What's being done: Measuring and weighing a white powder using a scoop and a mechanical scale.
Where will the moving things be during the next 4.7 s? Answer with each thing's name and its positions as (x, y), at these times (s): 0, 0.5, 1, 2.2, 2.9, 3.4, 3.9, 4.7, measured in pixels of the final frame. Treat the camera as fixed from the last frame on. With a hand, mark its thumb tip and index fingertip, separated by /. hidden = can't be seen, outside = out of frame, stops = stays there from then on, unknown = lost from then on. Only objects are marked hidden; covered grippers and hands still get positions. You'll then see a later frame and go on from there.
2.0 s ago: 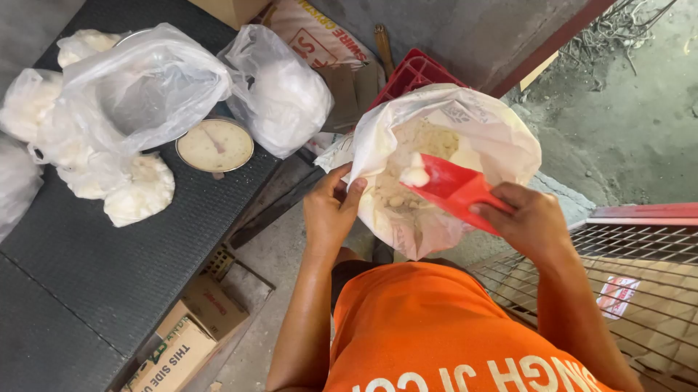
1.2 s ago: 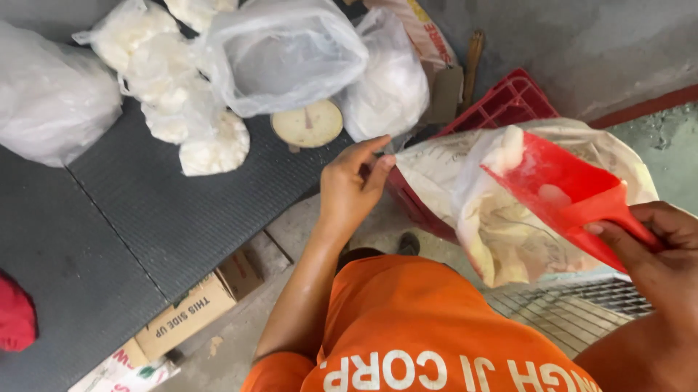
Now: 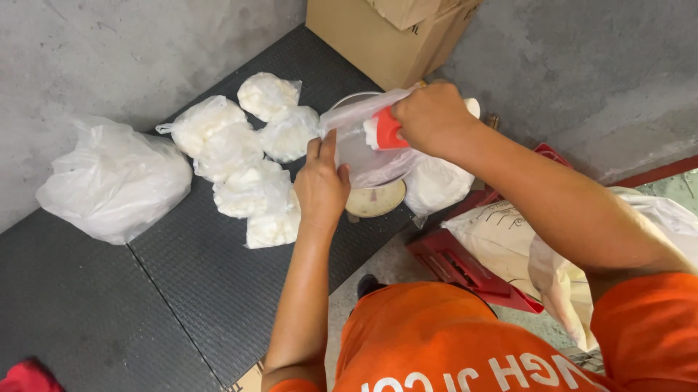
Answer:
red plastic scoop: (393, 127) (383, 130) (445, 145) (692, 276) (572, 242) (566, 243) (571, 245) (640, 291)
left hand: (346, 169)/(331, 129) (357, 173)/(342, 130) (367, 170)/(348, 133) (581, 265)/(587, 240) (566, 276)/(582, 240) (570, 279)/(585, 240) (570, 286)/(585, 243) (573, 269)/(580, 243)
right hand: (401, 135)/(407, 120) (403, 129)/(407, 130) (467, 169)/(482, 161) outside (589, 255)/(588, 253) (571, 256)/(582, 254) (579, 255)/(586, 249) (672, 318)/(678, 315)

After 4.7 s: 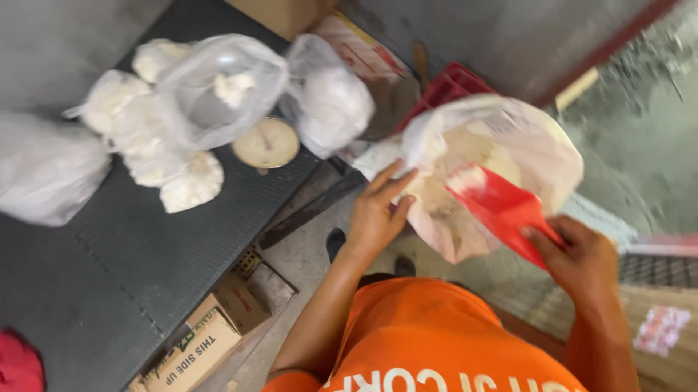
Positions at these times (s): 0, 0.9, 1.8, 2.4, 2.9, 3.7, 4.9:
red plastic scoop: (504, 211) (354, 149) (211, 95) (223, 87) (241, 86) (362, 140) (483, 193)
left hand: (413, 198)/(413, 170) (255, 169)/(239, 145) (212, 146)/(180, 117) (193, 144)/(164, 105) (199, 146)/(161, 109) (303, 193)/(287, 166) (426, 237)/(422, 203)
right hand: (529, 233)/(540, 230) (384, 162)/(389, 154) (226, 106)/(223, 87) (240, 91)/(241, 88) (260, 98)/(266, 83) (388, 159)/(394, 156) (491, 207)/(505, 201)

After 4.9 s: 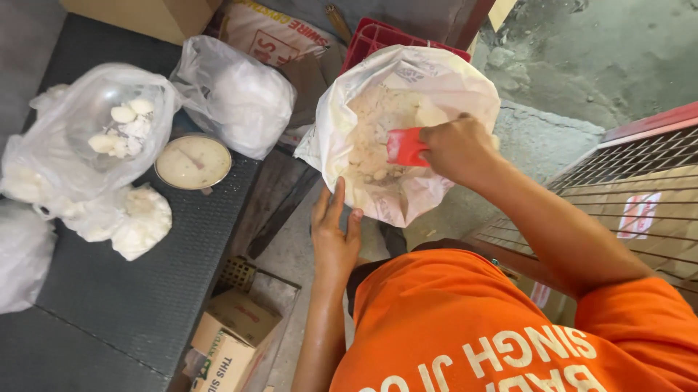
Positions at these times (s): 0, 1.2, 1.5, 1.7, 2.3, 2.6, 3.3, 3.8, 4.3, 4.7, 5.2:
red plastic scoop: (409, 147) (395, 150) (394, 150) (398, 143) (426, 138) (439, 146) (341, 138) (233, 134) (129, 134) (107, 136) (100, 129)
left hand: (358, 211)/(341, 180) (360, 211)/(348, 183) (359, 213)/(346, 184) (357, 212)/(342, 184) (352, 203)/(337, 177) (353, 199)/(330, 167) (282, 205)/(256, 178) (188, 204)/(155, 181) (157, 207)/(130, 185) (190, 192)/(170, 170) (181, 190)/(156, 167)
right hand: (420, 158)/(432, 147) (407, 163)/(413, 150) (405, 159)/(410, 145) (410, 154)/(417, 140) (443, 152)/(457, 139) (469, 161)/(480, 151) (379, 148)/(387, 142) (265, 137)/(268, 126) (153, 140)/(158, 115) (123, 143)/(118, 129) (118, 136)/(115, 120)

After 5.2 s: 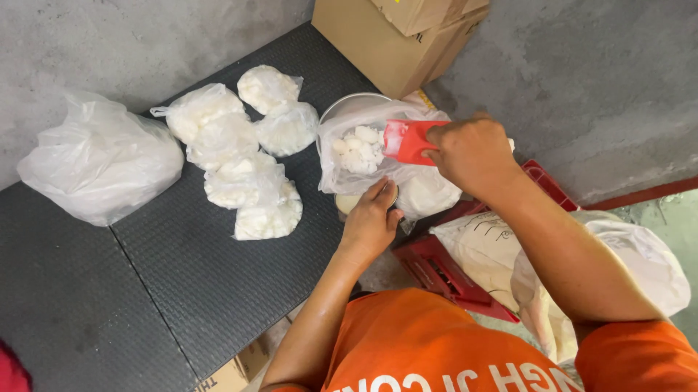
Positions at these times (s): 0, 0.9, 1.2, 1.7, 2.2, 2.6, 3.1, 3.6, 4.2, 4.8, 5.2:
red plastic scoop: (414, 142) (478, 175) (520, 192) (592, 238) (666, 301) (608, 292) (539, 253) (531, 260) (536, 260) (532, 264) (530, 264)
left hand: (398, 214)/(392, 183) (447, 242)/(447, 207) (478, 254)/(477, 219) (528, 295)/(539, 257) (543, 312)/(550, 269) (566, 320)/(575, 283) (559, 312)/(555, 274) (563, 310)/(554, 272) (563, 308)/(553, 270) (565, 306)/(554, 269) (558, 306)/(556, 270)
right hand: (423, 155)/(439, 146) (502, 196)/(511, 193) (545, 215)/(551, 215) (615, 262)/(620, 264) (696, 331)/outside (624, 310)/(634, 305) (544, 268)/(554, 265) (535, 275)/(543, 271) (541, 273)/(550, 269) (538, 276)/(544, 272) (537, 276)/(543, 271)

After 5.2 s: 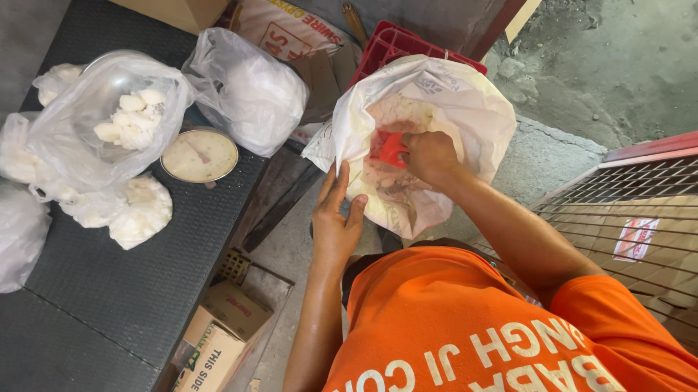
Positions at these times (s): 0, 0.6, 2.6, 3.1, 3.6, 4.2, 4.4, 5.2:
red plastic scoop: (392, 149) (389, 155) hidden (392, 182) (406, 182) (414, 181) (409, 179) (319, 162)

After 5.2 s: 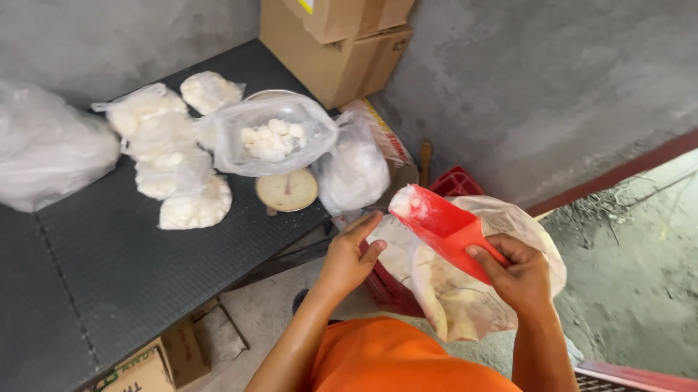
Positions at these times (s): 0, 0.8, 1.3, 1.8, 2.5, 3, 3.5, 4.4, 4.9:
red plastic scoop: (445, 229) (317, 136) (299, 130) (339, 141) (438, 207) (519, 261) (481, 266) (430, 244) (461, 261)
left hand: (382, 243)/(378, 215) (258, 178)/(244, 148) (267, 182)/(247, 154) (256, 179)/(238, 152) (377, 238)/(375, 211) (421, 275)/(425, 248) (419, 283)/(415, 249) stops
right hand: (473, 249)/(475, 244) (332, 149)/(344, 134) (307, 140)/(317, 126) (361, 155)/(368, 154) (465, 227)/(467, 228) (547, 286)/(551, 284) (500, 281)/(511, 276) (431, 249)/(438, 242) (472, 274)/(481, 270)

